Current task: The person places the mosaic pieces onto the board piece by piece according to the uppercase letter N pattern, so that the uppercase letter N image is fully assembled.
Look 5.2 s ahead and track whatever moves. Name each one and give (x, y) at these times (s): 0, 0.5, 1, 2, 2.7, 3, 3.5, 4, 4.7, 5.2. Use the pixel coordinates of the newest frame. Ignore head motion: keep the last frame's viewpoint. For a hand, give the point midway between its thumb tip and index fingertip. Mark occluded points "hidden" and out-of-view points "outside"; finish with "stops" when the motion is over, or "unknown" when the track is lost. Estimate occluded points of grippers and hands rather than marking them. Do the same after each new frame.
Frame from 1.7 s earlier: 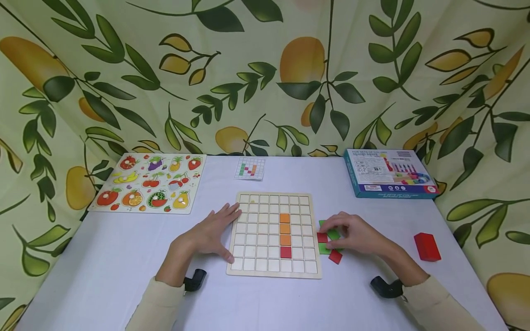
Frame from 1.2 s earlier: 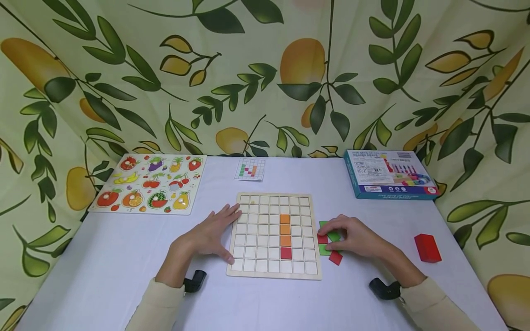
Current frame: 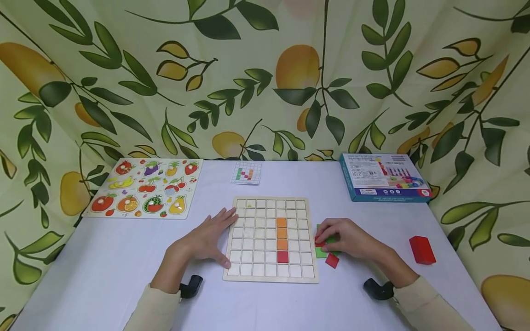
red square mosaic tile: (320, 243) (320, 243) (322, 243) (299, 232) (277, 239) (273, 241) stops
right hand: (320, 250) (320, 249) (323, 248) (302, 235) (279, 244) (276, 246) (272, 250) stops

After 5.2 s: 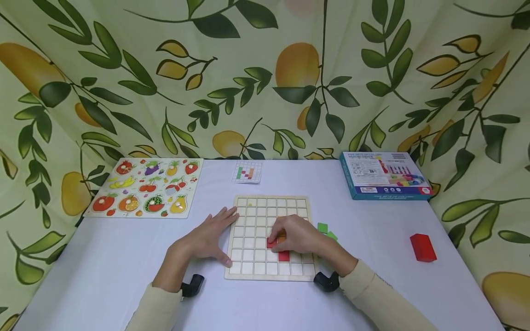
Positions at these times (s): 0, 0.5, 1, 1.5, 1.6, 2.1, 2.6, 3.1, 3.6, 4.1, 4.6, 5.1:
red square mosaic tile: (332, 260) (332, 260) (332, 260) (332, 260) (332, 260) (332, 260) (334, 262) (336, 259) (333, 244) (323, 241) (303, 235) (281, 229)
right hand: (272, 251) (275, 248) (302, 246) (327, 252) (330, 255) (333, 263) (335, 266) (338, 263) (335, 250) (325, 247) (304, 240) (281, 234)

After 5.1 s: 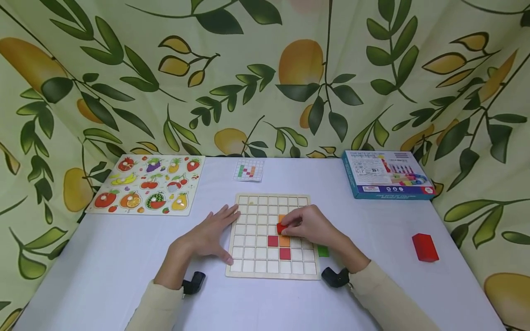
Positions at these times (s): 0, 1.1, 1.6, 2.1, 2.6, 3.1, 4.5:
red square mosaic tile: (282, 228) (262, 229) stops
right hand: (283, 233) (263, 233) (263, 235) (263, 235) (263, 234) (276, 226) (326, 229)

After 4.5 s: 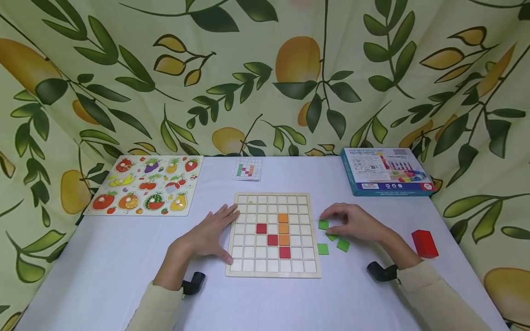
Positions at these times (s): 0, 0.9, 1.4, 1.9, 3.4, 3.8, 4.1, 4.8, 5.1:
green square mosaic tile: (324, 224) (326, 226) (326, 226) (327, 224) (272, 214) (255, 217) stops
right hand: (326, 228) (324, 230) (325, 232) (325, 229) (272, 218) (256, 220) (253, 221) stops

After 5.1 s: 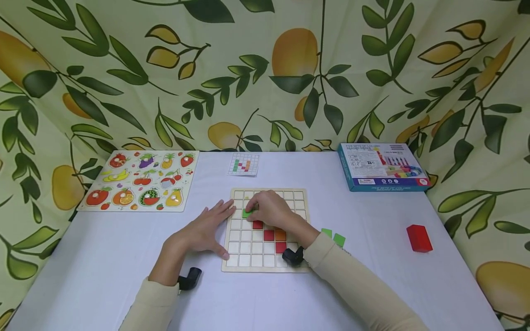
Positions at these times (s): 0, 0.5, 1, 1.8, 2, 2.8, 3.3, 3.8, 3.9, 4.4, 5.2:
green square mosaic tile: (326, 233) (326, 233) (326, 233) (326, 233) (326, 233) (326, 233) (328, 233) (320, 215) (313, 212) (278, 211) (247, 218)
right hand: (248, 218) (248, 218) (248, 217) (279, 206) (300, 211) (325, 237) (326, 237) (319, 220) (315, 217) (280, 216) (247, 223)

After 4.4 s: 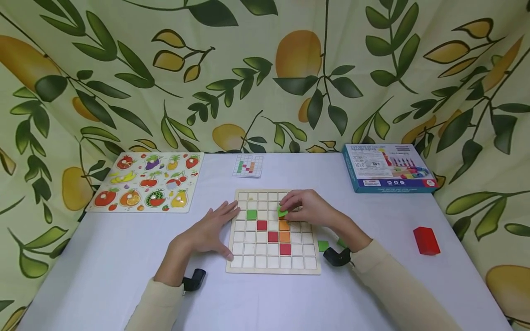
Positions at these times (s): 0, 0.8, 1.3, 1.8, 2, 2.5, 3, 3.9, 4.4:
green square mosaic tile: (282, 212) (250, 219) (248, 222) stops
right hand: (284, 217) (251, 224) (250, 225) (252, 230) (251, 231) (252, 231) (253, 231) (277, 221) (321, 221)

